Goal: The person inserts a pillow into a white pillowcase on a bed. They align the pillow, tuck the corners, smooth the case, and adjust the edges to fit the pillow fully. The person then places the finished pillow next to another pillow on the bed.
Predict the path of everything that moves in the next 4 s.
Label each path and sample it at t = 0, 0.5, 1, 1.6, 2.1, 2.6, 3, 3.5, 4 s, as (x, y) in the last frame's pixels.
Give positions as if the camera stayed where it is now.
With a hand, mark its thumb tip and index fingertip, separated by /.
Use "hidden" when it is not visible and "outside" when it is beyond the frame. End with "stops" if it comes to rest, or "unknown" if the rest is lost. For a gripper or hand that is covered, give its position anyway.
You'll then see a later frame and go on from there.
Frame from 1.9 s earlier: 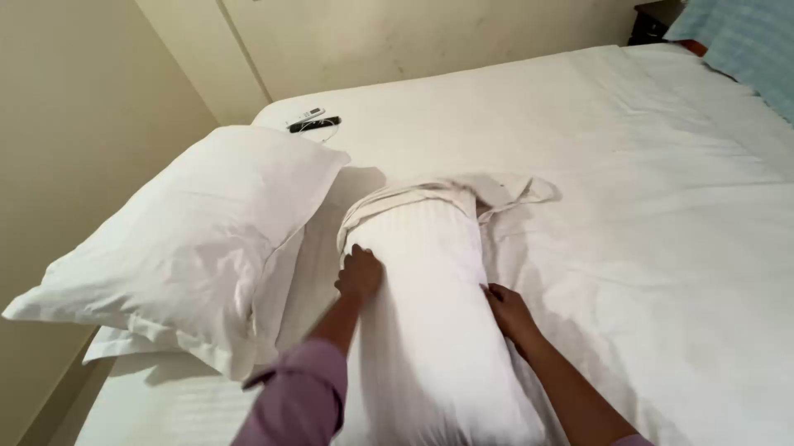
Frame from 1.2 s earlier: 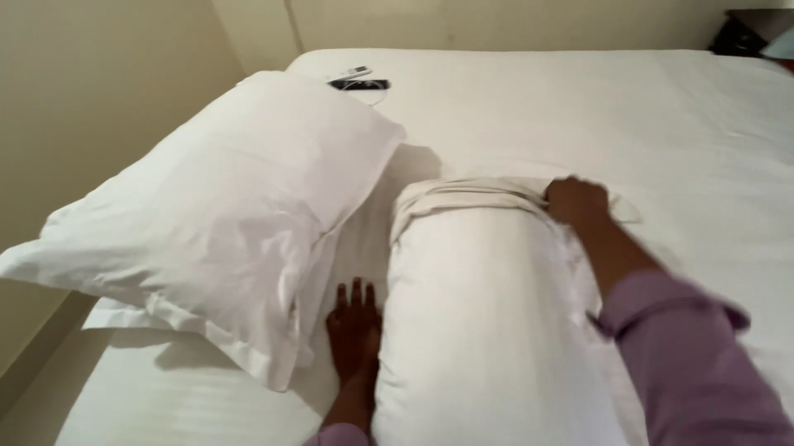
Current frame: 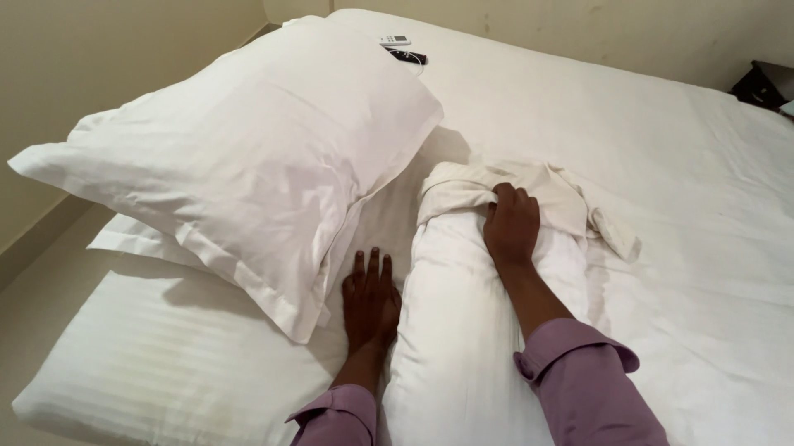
white striped pillow: (471, 310) (471, 310) (490, 314) (512, 321) (503, 315) (521, 312) (518, 310) (526, 316) (510, 320)
off-white striped pillowcase: (515, 195) (510, 199) (515, 193) (531, 205) (527, 200) (522, 199) (518, 201) (526, 203) (530, 210)
left hand: (390, 286)/(386, 255) (390, 288)/(385, 257) (483, 226)/(486, 198) (467, 220)/(475, 214) (455, 216)/(457, 228) (468, 195)/(493, 181) (464, 202)/(491, 188) (452, 209)/(482, 192) (425, 202)/(458, 184)
right hand: (494, 205)/(496, 194) (485, 225)/(491, 199) (505, 222)/(526, 199) (596, 244)/(602, 244) (597, 249)/(587, 262) (619, 240)/(582, 208) (620, 238)/(585, 207) (629, 238)/(599, 213) (620, 272)/(604, 251)

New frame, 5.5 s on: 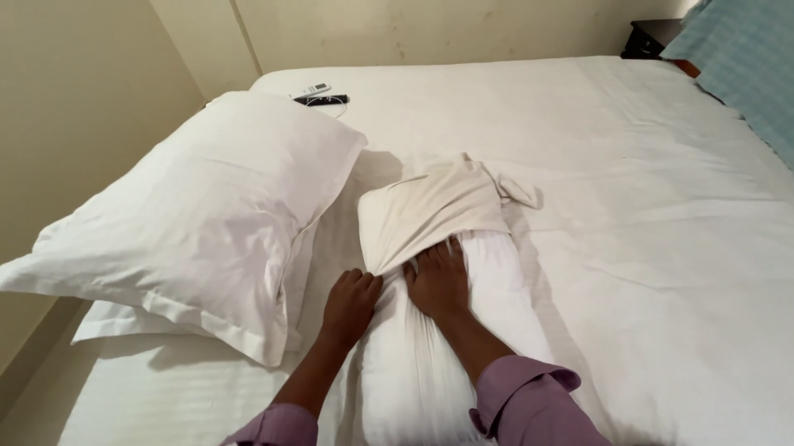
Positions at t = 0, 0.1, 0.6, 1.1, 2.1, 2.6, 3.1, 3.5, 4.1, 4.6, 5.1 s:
white striped pillow: (434, 328) (436, 328) (436, 317) (481, 319) (472, 332) (474, 344) (452, 326) (448, 327) (445, 329) (445, 327) (443, 333)
off-white striped pillowcase: (434, 211) (435, 210) (446, 206) (450, 210) (462, 215) (455, 218) (456, 213) (454, 217) (451, 217) (452, 216) (448, 222)
left hand: (370, 293)/(373, 285) (378, 288)/(380, 277) (475, 262)/(471, 244) (467, 274)/(467, 243) (465, 272)/(462, 262) (459, 271)/(450, 259) (428, 251)/(417, 237) (409, 269)/(409, 266) (395, 266)/(396, 260) (386, 263)/(380, 261) (391, 292)/(388, 291)
right hand: (404, 266)/(418, 244) (407, 266)/(420, 245) (493, 238)/(527, 221) (527, 254)/(523, 248) (482, 287)/(490, 254) (479, 287)/(482, 258) (485, 290)/(480, 254) (482, 290)/(480, 256) (480, 293)/(480, 260) stops

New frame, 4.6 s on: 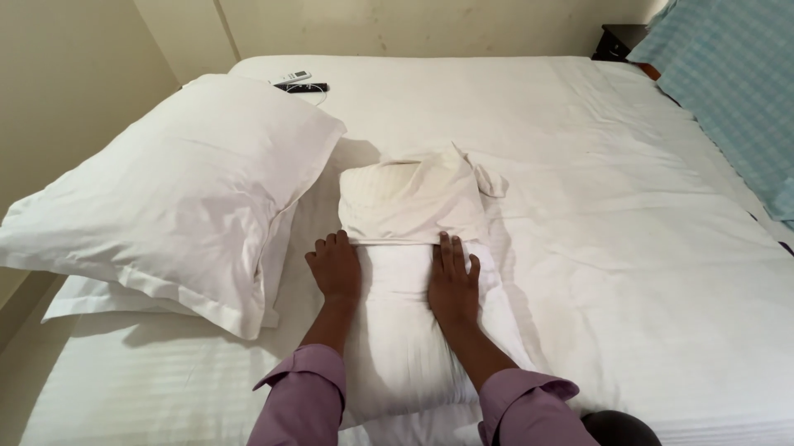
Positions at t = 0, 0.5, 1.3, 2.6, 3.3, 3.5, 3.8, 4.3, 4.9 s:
white striped pillow: (404, 307) (402, 313) (425, 315) (434, 309) (441, 285) (458, 251) (456, 267) (435, 294) (425, 313)
off-white striped pillowcase: (413, 202) (408, 207) (408, 207) (408, 210) (405, 193) (425, 145) (473, 123) (439, 194) (430, 198)
left hand: (348, 247)/(343, 246) (352, 275)/(349, 273) (412, 273)/(409, 238) (398, 275)/(416, 247) (391, 256)/(392, 216) (399, 224)/(403, 190) (400, 194)/(406, 184) (376, 244)/(376, 240) (420, 269)/(413, 243)
right hand: (442, 274)/(442, 245) (443, 275)/(441, 249) (444, 257)/(459, 233) (481, 261)/(484, 262) (461, 221)/(457, 220) (458, 171)/(457, 166) (406, 173)/(407, 169) (386, 248)/(382, 238) (420, 236)/(418, 228)

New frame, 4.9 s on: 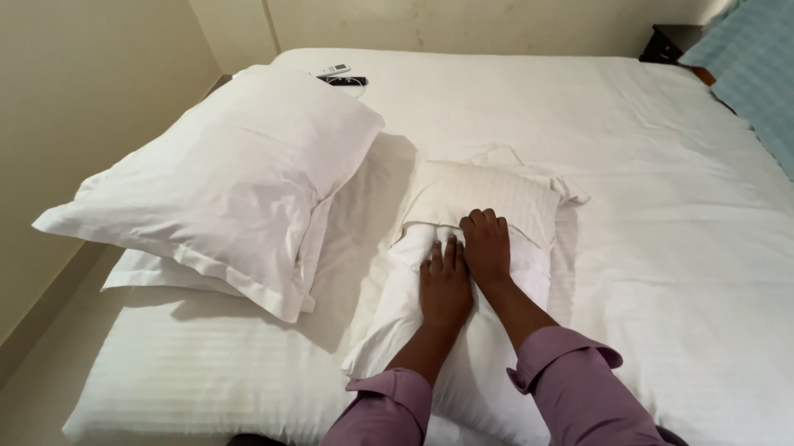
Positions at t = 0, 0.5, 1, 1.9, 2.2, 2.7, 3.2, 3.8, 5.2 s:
white striped pillow: (465, 316) (474, 324) (479, 319) (476, 327) (477, 329) (475, 335) (454, 318) (444, 313) (457, 333)
off-white striped pillowcase: (481, 201) (492, 206) (487, 202) (490, 213) (488, 214) (487, 219) (484, 213) (484, 218) (493, 230)
left hand: (463, 272)/(457, 244) (467, 272)/(460, 246) (460, 276)/(459, 241) (468, 279)/(482, 252) (466, 279)/(482, 250) (467, 279)/(480, 252) (431, 249)/(418, 226) (394, 250)/(395, 246) (455, 284)/(455, 277)
right hand: (465, 237)/(464, 230) (469, 250)/(469, 246) (522, 235)/(520, 222) (527, 271)/(525, 257) (549, 285)/(558, 275) (539, 306)/(543, 302) (469, 272)/(476, 243) (462, 281)/(456, 246) (468, 286)/(468, 271)

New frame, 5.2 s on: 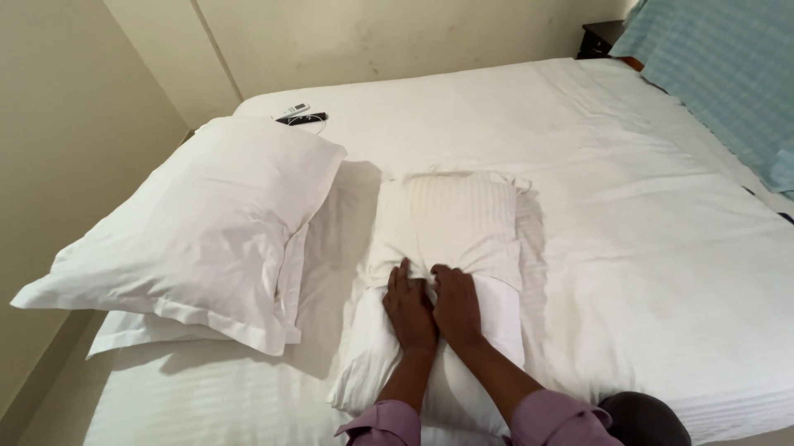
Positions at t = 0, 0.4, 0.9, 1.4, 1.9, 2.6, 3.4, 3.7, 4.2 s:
white striped pillow: (434, 334) (438, 332) (449, 343) (452, 342) (451, 344) (464, 284) (454, 302) (435, 311) (431, 317)
off-white striped pillowcase: (447, 229) (444, 228) (445, 235) (447, 236) (448, 239) (448, 187) (457, 212) (446, 215) (444, 218)
left hand: (425, 288)/(424, 281) (420, 293)/(421, 291) (420, 292)/(419, 293) (419, 291)/(419, 296) (418, 292)/(416, 295) (440, 229)/(434, 207) (375, 264)/(380, 255) (400, 269)/(399, 248) (408, 279)/(404, 268)
right hand: (437, 287)/(433, 273) (444, 288)/(450, 261) (501, 307)/(493, 295) (513, 302)/(512, 285) (521, 321)/(522, 314) (478, 220)/(485, 208) (386, 293)/(386, 291) (442, 249)/(439, 233) (435, 266)/(430, 256)

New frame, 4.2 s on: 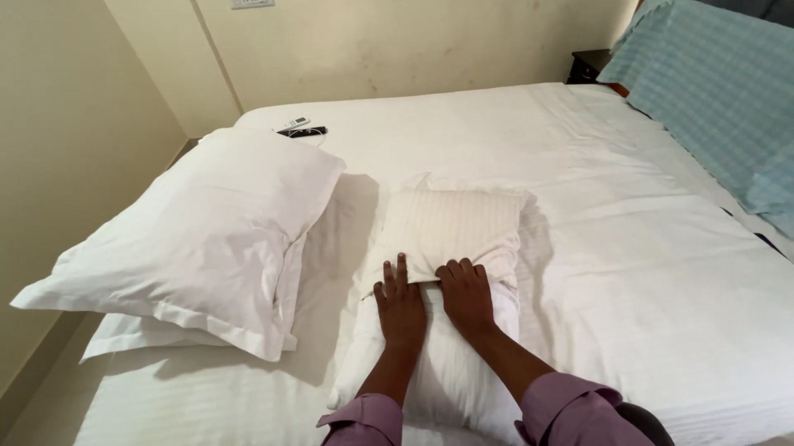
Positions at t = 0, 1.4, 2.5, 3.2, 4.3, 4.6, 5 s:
white striped pillow: (437, 334) (467, 332) (443, 332) (457, 339) (446, 333) (444, 335) (440, 337)
left hand: (414, 295)/(410, 285) (454, 265)/(458, 255) (449, 239)/(474, 236) (392, 268)/(411, 258) (488, 299)/(496, 288) (474, 284)/(478, 267) (406, 273)/(407, 268)
right hand: (443, 283)/(438, 273) (515, 257)/(516, 258) (492, 304)/(495, 292) (516, 300)/(525, 287) (531, 338)/(532, 335) (504, 332)/(504, 314) (447, 316)/(452, 278)

